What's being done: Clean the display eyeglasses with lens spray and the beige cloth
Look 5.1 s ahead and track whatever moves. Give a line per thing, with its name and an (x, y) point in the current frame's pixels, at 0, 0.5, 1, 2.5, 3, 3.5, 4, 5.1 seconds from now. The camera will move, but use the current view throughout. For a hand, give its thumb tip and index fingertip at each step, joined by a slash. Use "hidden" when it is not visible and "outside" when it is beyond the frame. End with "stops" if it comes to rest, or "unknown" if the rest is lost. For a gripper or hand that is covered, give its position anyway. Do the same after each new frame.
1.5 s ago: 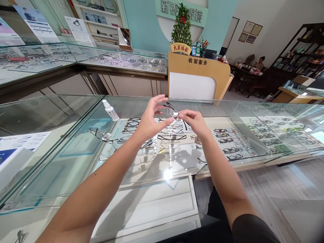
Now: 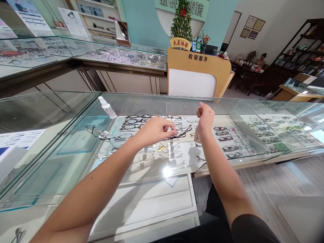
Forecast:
thin-rimmed eyeglasses with dark arms: (178, 133) (175, 144) (170, 145) stops
black-framed round eyeglasses: (170, 136) (170, 136) (170, 136) (165, 100) (165, 102) (166, 102) (171, 105) (165, 102)
left hand: (177, 133)/(173, 136) (174, 144)/(172, 147) (172, 137)/(171, 138) (167, 107)/(165, 109) (166, 105)/(165, 107) (163, 105)/(163, 109) (168, 109)/(167, 112) (165, 106)/(164, 109)
right hand: (200, 100)/(203, 115) (190, 103)/(200, 117) (189, 103)/(199, 118) (167, 109)/(169, 113) (169, 108)/(171, 112) (191, 98)/(189, 98) (172, 107)/(178, 104) (164, 116)/(165, 106)

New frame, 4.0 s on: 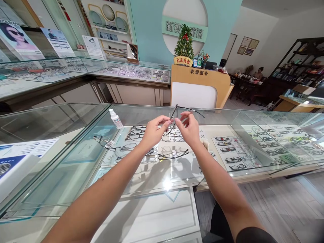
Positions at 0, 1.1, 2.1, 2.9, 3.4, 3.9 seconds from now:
black-framed round eyeglasses: (175, 117) (169, 114) (180, 113) (183, 110) (185, 109) (186, 109)
small white lens spray bottle: (116, 119) (116, 119) (116, 119) (115, 108) (149, 119) (154, 118)
left hand: (172, 121)/(171, 123) (169, 118)/(168, 120) (130, 106)/(111, 104) (120, 101)/(116, 101) (148, 99)/(152, 111) (157, 109)/(160, 109)
right hand: (176, 119)/(181, 116) (168, 126)/(169, 118) (172, 124)/(169, 119) (174, 123)/(171, 119) (176, 121)/(173, 118) (178, 119)/(175, 115)

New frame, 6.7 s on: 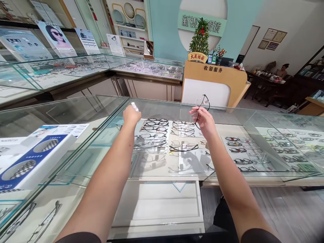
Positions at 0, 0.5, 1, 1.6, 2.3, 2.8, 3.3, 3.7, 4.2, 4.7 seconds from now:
black-framed round eyeglasses: (200, 109) (216, 104) (222, 103) (219, 105) (198, 106) (197, 107) (198, 108) (201, 108) (205, 107) (199, 109)
beige cleaning cloth: (214, 142) (214, 142) (214, 142) (188, 107) (175, 111) (176, 109) (178, 109) (179, 110) (183, 119) (183, 124)
left hand: (140, 115)/(138, 111) (147, 106)/(137, 95) (207, 150)/(209, 148) (184, 110)/(182, 104) (175, 111)/(175, 107) (171, 108)/(173, 105) (170, 107)/(176, 103) (172, 109)/(175, 105) (179, 115)/(175, 112) (186, 118)/(180, 116)
right hand: (198, 110)/(194, 110) (214, 103)/(209, 103) (220, 101)/(215, 101) (217, 103)/(212, 103) (194, 113)/(189, 114) (191, 115)/(186, 116) (193, 113)/(188, 114) (194, 112)/(190, 114) (200, 109)/(195, 110) (196, 112)/(190, 114)

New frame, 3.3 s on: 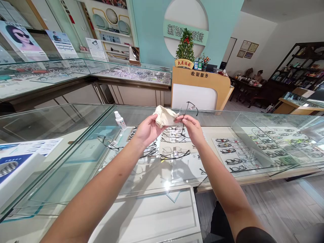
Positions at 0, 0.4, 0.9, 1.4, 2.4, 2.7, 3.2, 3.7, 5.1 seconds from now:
black-framed round eyeglasses: (187, 114) (189, 114) (193, 113) (187, 115) (185, 116) (181, 117) (179, 120) (178, 122) (189, 114)
beige cleaning cloth: (166, 117) (167, 118) (171, 127) (172, 133) (166, 135) (166, 137) (164, 137) (163, 132) (171, 132)
left hand: (159, 114)/(165, 110) (160, 116)/(164, 112) (168, 122)/(164, 119) (175, 125)/(169, 123) (171, 124)/(168, 127) (172, 126)/(168, 129) (170, 125)/(167, 128) (165, 119)/(162, 122) (168, 117)/(164, 120)
right hand: (182, 119)/(177, 121) (183, 119)/(179, 121) (189, 116)/(184, 116) (185, 118)/(179, 121) (184, 122)/(178, 125) (181, 125)/(175, 129) (177, 128)/(172, 134) (177, 129)/(176, 138) (187, 118)/(183, 126)

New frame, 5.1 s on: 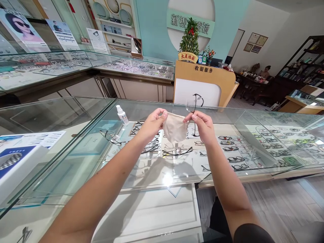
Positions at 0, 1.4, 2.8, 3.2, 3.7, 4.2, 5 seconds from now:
black-framed round eyeglasses: (194, 110) (196, 109) (182, 116) (181, 117) (178, 119) (176, 120) (174, 122)
beige cleaning cloth: (174, 128) (177, 125) (171, 117) (171, 118) (168, 120) (171, 120) (173, 120)
left hand: (172, 112)/(167, 116) (175, 115)/(174, 122) (164, 112)/(168, 112) (172, 120)/(169, 115) (168, 116)/(169, 115) (173, 113)/(172, 118) (173, 113)/(171, 120)
right hand: (192, 114)/(187, 123) (195, 110)/(190, 117) (181, 120)/(178, 129) (178, 122)/(176, 132) (174, 125)/(172, 133) (172, 127)/(171, 136) (169, 130)/(168, 139)

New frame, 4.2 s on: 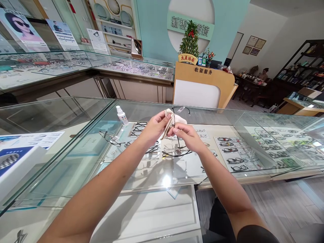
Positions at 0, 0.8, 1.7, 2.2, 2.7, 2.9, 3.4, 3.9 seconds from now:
black-framed round eyeglasses: (176, 122) (174, 123) (176, 122) (173, 123) (173, 123) (174, 122) (186, 116) (181, 116)
beige cleaning cloth: (171, 122) (174, 122) (173, 122) (171, 122) (170, 123) (170, 121) (177, 132) (175, 134)
left hand: (174, 114)/(172, 119) (173, 114)/(171, 121) (174, 118)/(173, 121) (171, 113)/(171, 122) (174, 117)/(170, 121) (168, 111)/(168, 119) (179, 120)/(177, 132) (182, 123)/(175, 132)
right hand: (172, 129)/(171, 137) (169, 131)/(168, 140) (176, 125)/(175, 136) (171, 128)/(171, 139) (171, 129)/(170, 139) (175, 126)/(173, 136) (187, 116)/(178, 121) (181, 118)/(171, 122)

